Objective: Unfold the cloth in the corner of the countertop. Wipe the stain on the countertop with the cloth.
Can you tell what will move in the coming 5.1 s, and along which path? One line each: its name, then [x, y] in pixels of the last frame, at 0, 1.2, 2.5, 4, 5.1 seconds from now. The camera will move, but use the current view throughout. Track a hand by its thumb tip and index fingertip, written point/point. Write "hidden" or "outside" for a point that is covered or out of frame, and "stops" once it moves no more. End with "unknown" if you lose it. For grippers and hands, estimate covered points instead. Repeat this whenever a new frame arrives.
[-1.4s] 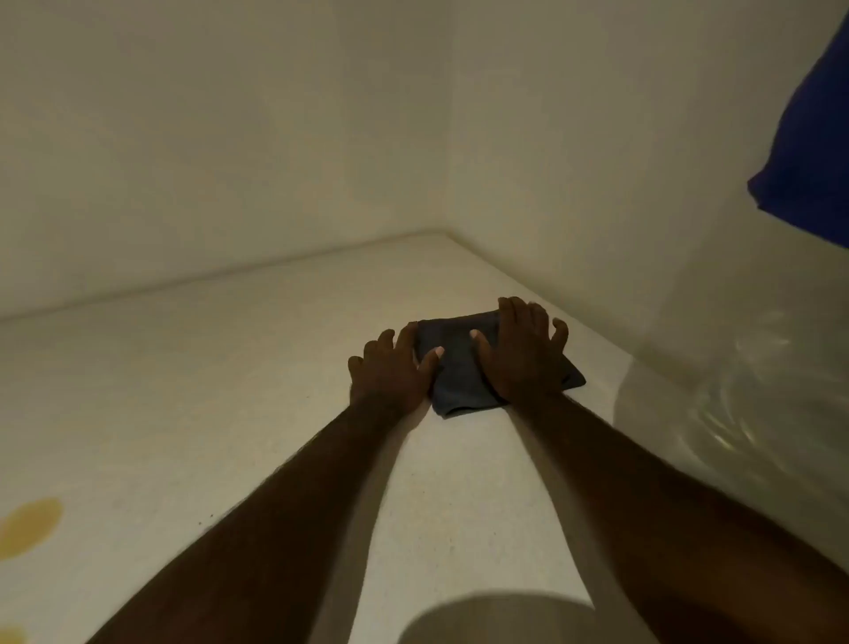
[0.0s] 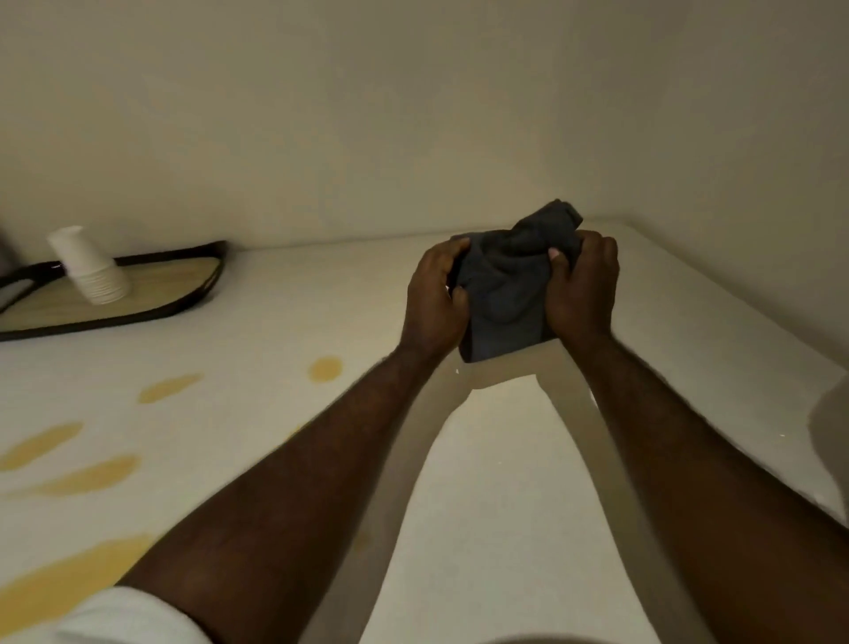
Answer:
dark grey cloth: [513, 285] outside [54, 546] [229, 376] [312, 408]
left hand: [450, 295]/[459, 251] outside outside outside outside
right hand: [560, 253]/[569, 244] [61, 510]/[109, 482] outside/[9, 492] [160, 383]/[206, 351] [245, 414]/[292, 375]

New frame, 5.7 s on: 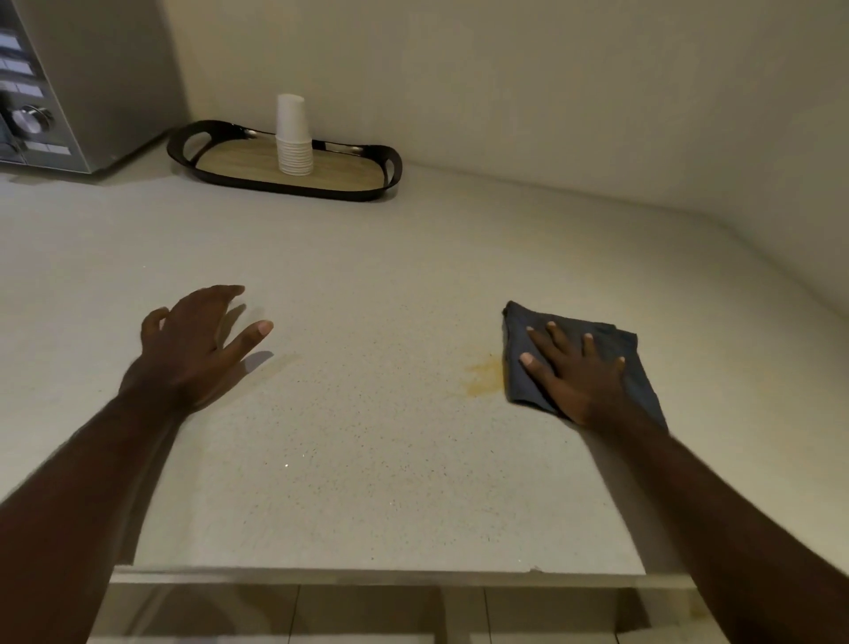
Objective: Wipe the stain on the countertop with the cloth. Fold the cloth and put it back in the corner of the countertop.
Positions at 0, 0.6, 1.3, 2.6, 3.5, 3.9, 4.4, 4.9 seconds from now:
dark grey cloth: [577, 365] [422, 330] [551, 331] [448, 363] [447, 361] [534, 292] [787, 268] [840, 296]
left hand: [267, 329]/[241, 291] [267, 332]/[242, 294] [271, 333]/[242, 289] [289, 323]/[278, 303] [384, 299]/[379, 305] [484, 227]/[483, 221] [748, 213]/[748, 208] [805, 255]/[799, 255]
right hand: [522, 359]/[529, 324] [369, 334]/[386, 295] [493, 324]/[514, 295] [392, 354]/[403, 314] [487, 307]/[491, 306] [613, 259]/[615, 250] outside outside

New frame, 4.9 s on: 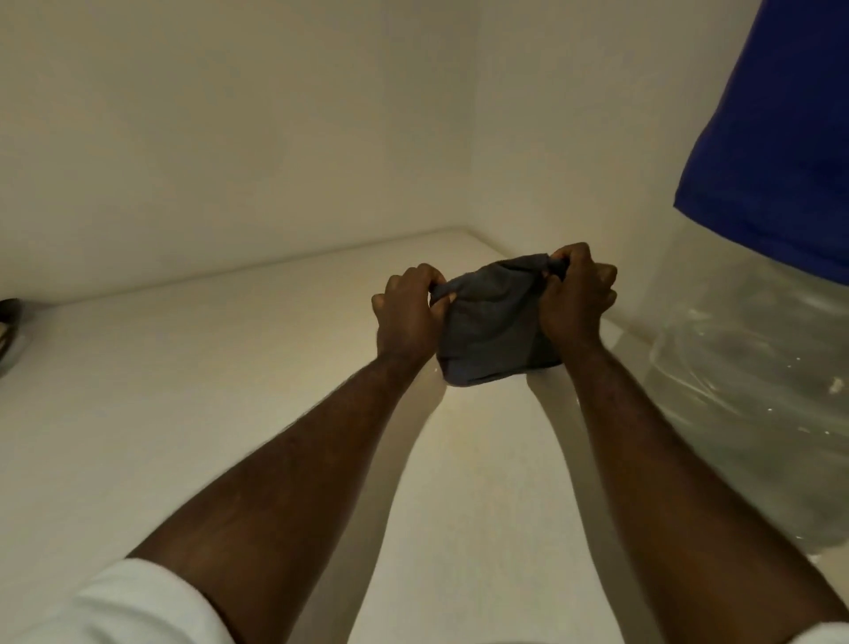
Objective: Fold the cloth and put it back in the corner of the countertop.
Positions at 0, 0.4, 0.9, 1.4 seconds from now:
dark grey cloth: [500, 320] [521, 307] [518, 319] [517, 325]
left hand: [444, 291]/[441, 293] [478, 281]/[471, 282] [481, 312]/[472, 290] [499, 351]/[489, 333]
right hand: [560, 285]/[554, 262] [564, 260]/[560, 250] [526, 288]/[530, 263] [504, 327]/[518, 312]

